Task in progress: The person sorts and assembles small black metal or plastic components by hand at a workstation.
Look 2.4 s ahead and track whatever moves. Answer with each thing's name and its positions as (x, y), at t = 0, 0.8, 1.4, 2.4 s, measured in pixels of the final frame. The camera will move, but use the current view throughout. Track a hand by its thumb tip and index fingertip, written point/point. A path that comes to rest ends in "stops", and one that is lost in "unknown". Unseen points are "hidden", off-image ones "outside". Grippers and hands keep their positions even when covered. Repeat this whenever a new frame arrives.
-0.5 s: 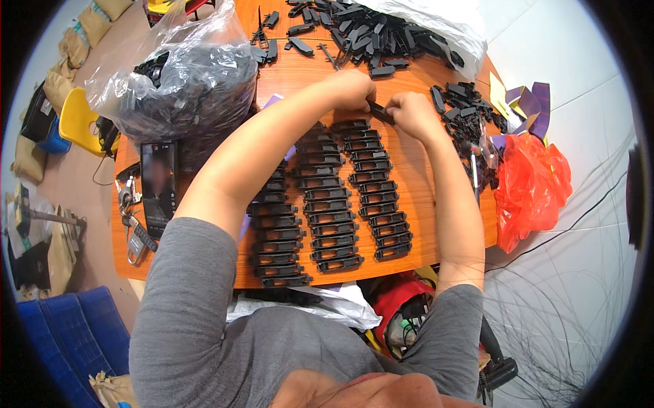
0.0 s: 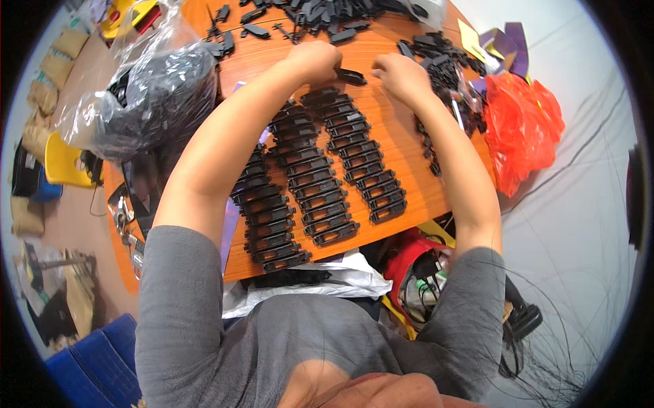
black plastic buckle piece: (350, 76) (402, 117) (399, 123) (401, 174)
row of black plastic frames: (357, 153) (357, 167) (356, 176) (354, 160)
row of black plastic frames: (310, 173) (310, 173) (314, 190) (320, 176)
left hand: (330, 78)/(333, 67) (383, 126)/(367, 82) (377, 113)/(362, 84) outside
right hand: (378, 74)/(378, 69) (363, 191)/(381, 146) (408, 126)/(398, 110) (425, 165)/(439, 142)

